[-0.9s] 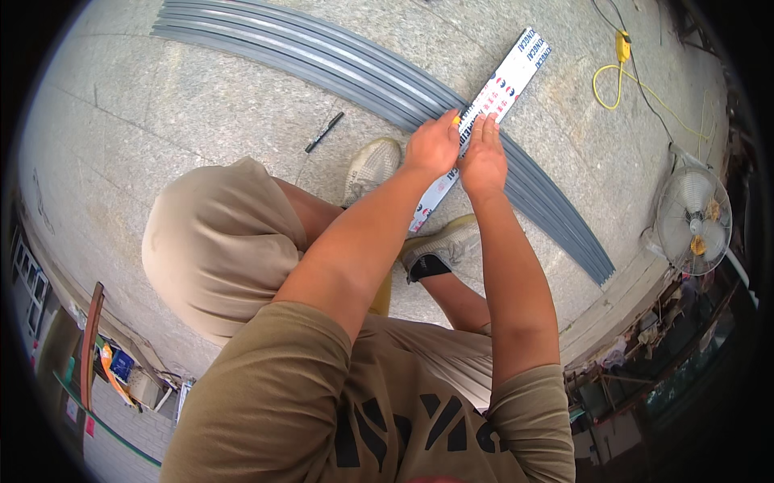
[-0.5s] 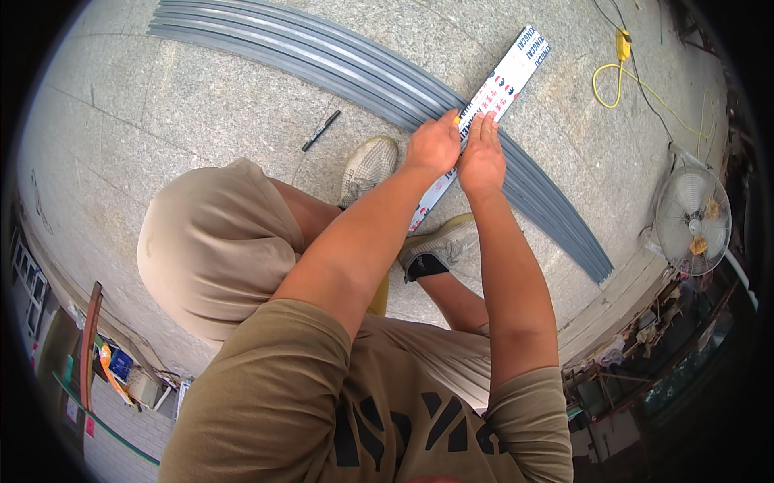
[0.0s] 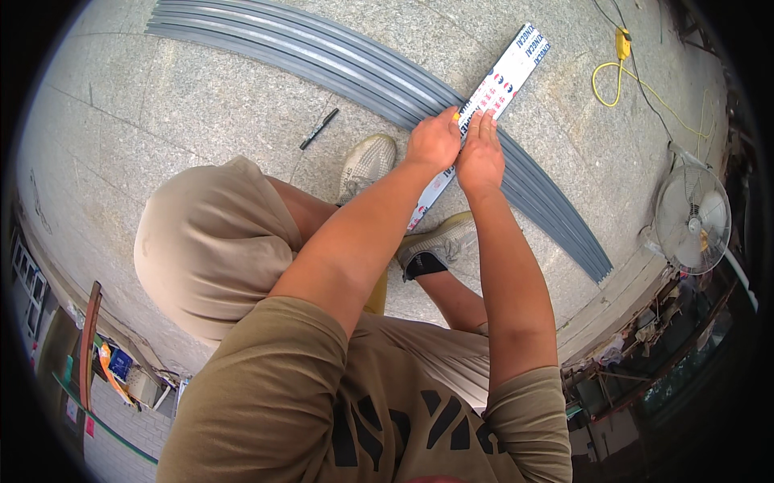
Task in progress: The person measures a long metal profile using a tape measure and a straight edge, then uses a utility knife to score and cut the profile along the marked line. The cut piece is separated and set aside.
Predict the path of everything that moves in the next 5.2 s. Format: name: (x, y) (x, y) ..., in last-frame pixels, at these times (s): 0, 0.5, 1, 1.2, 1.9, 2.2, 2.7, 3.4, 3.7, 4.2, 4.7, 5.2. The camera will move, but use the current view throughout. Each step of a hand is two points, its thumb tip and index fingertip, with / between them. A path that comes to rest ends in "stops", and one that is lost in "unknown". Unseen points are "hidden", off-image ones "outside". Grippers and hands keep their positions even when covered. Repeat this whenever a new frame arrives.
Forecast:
yellow-orange utility knife: (456, 118) (457, 116) (459, 117) (457, 120) (420, 156) (397, 148) (408, 152) (370, 169) (347, 163) (339, 160) (343, 199) (362, 256)
left hand: (453, 118)/(452, 110) (455, 115)/(454, 111) (456, 118)/(453, 113) (455, 121)/(453, 117) (420, 163)/(413, 143) (400, 157)/(386, 138) (410, 160)/(395, 140) (370, 174)/(367, 169) (347, 177)/(343, 170) (326, 190)/(330, 178) (332, 213)/(339, 207) (423, 303)/(427, 292)
right hand: (465, 142)/(480, 112) (454, 152)/(481, 112) (467, 138)/(479, 112) (464, 142)/(479, 113) (451, 156)/(480, 111) (453, 152)/(482, 109) (452, 204)/(476, 191) (350, 328)/(350, 319) (337, 323)/(335, 315) (332, 318)/(333, 314) (341, 317)/(337, 312) (414, 348)/(417, 336)

